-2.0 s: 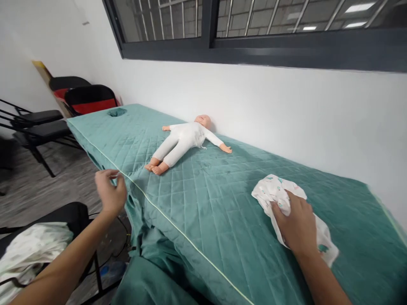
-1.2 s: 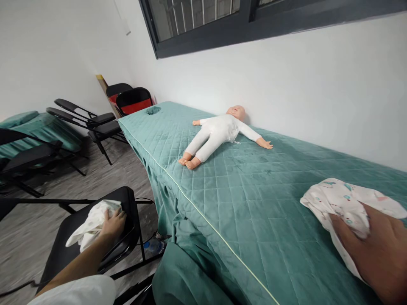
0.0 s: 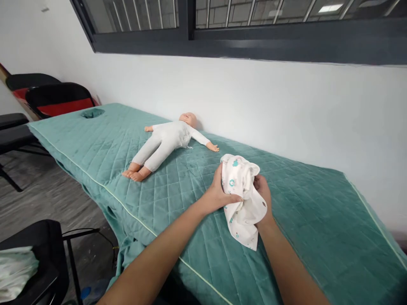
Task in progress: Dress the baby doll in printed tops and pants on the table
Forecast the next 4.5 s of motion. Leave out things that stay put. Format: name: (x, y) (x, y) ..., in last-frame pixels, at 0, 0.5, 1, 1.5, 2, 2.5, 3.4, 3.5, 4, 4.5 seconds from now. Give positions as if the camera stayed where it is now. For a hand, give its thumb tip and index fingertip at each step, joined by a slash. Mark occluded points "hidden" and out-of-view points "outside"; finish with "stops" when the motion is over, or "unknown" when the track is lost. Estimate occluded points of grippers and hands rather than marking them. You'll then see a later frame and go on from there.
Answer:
white printed baby top: (242, 202) (233, 201) (228, 199) (231, 208) (219, 192) (225, 194) stops
white printed baby pants: hidden hidden (247, 189) (239, 187) (301, 210) outside outside outside outside outside
left hand: (244, 200)/(224, 160) (226, 183)/(220, 170) (215, 175)/(215, 176) (221, 184)/(214, 186) (205, 168)/(206, 170) (210, 170)/(207, 174) (215, 175)/(212, 171) (215, 175)/(213, 171) (216, 176)/(213, 171) (219, 172)/(216, 169)
right hand: (242, 179)/(247, 172) (236, 190)/(235, 174) (277, 175)/(276, 169) (232, 189)/(236, 180) (314, 193)/(298, 187) outside (344, 270)/(341, 252) (344, 270)/(345, 252) (353, 282)/(346, 269) (331, 265)/(333, 249)

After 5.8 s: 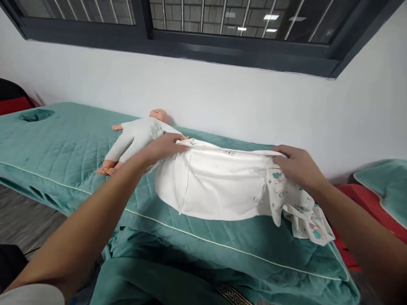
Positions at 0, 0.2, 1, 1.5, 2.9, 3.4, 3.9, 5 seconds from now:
white printed baby top: (223, 182) (215, 187) (215, 178) (215, 172) (212, 171) (208, 169) (209, 170) (217, 169)
left hand: (188, 148)/(184, 144) (192, 161)/(194, 157) (205, 160)/(200, 151) (208, 154)/(203, 147) (208, 164)/(200, 155) (202, 187)/(199, 174) (170, 158)/(169, 149) (182, 166)/(183, 167)
right hand: (277, 156)/(266, 154) (242, 168)/(238, 159) (223, 167)/(229, 158) (221, 158)/(229, 151) (215, 168)/(221, 160) (213, 183)/(218, 171) (202, 190)/(205, 173) (201, 150)/(201, 147)

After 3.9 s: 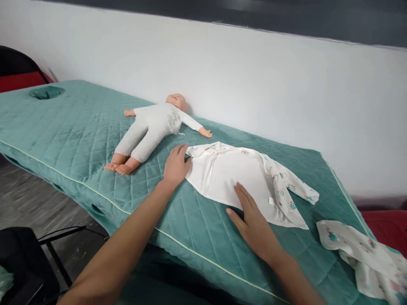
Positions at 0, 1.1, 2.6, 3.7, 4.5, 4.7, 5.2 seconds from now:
white printed baby top: (235, 178) (248, 179) (255, 182) (248, 180) (241, 182) (241, 182) (238, 181)
left hand: (189, 157)/(188, 146) (205, 171)/(206, 172) (214, 191)/(222, 187) (196, 175)/(196, 167) (209, 182)/(214, 180) stops
right hand: (230, 207)/(233, 184) (228, 152)/(226, 148) (237, 157)/(238, 148) (217, 158)/(216, 146) (293, 182)/(299, 186) (311, 176)/(312, 175) (306, 182)/(313, 178)

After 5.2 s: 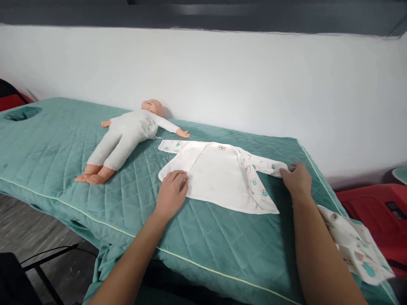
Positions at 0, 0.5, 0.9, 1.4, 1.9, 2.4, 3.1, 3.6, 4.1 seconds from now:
left hand: (185, 182)/(189, 180) (197, 189)/(204, 182) (196, 189)/(203, 184) (196, 188)/(203, 184) (196, 188)/(203, 185) (197, 188)/(203, 185) (196, 188)/(202, 184) (196, 188)/(202, 184) (209, 174)/(211, 169)
right hand: (281, 168)/(288, 164) (242, 165)/(244, 160) (252, 160)/(250, 161) (239, 166)/(241, 162) (260, 153)/(262, 154) (253, 164)/(255, 166) (259, 167)/(258, 161) (267, 161)/(265, 159) (251, 164)/(249, 161)

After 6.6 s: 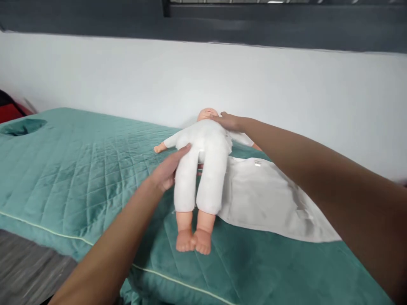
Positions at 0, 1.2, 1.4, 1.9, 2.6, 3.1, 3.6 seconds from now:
baby doll with white cloth body: (203, 148) (269, 179) (267, 181) (292, 189) (300, 193) (294, 191) (293, 187)
white printed baby top: (261, 197) (232, 204) (231, 203) (247, 200) stops
left hand: (192, 144)/(200, 153) (232, 173)/(233, 169) (228, 172)/(230, 164) (227, 162)/(224, 160) (223, 162)/(218, 159) (238, 168)/(237, 165) (233, 168)/(228, 166)
right hand: (209, 114)/(217, 114) (231, 159)/(225, 148) (225, 158)/(226, 152) (238, 160)/(238, 155) (245, 166)/(247, 163) (240, 165)/(243, 162) (318, 172)/(310, 171)

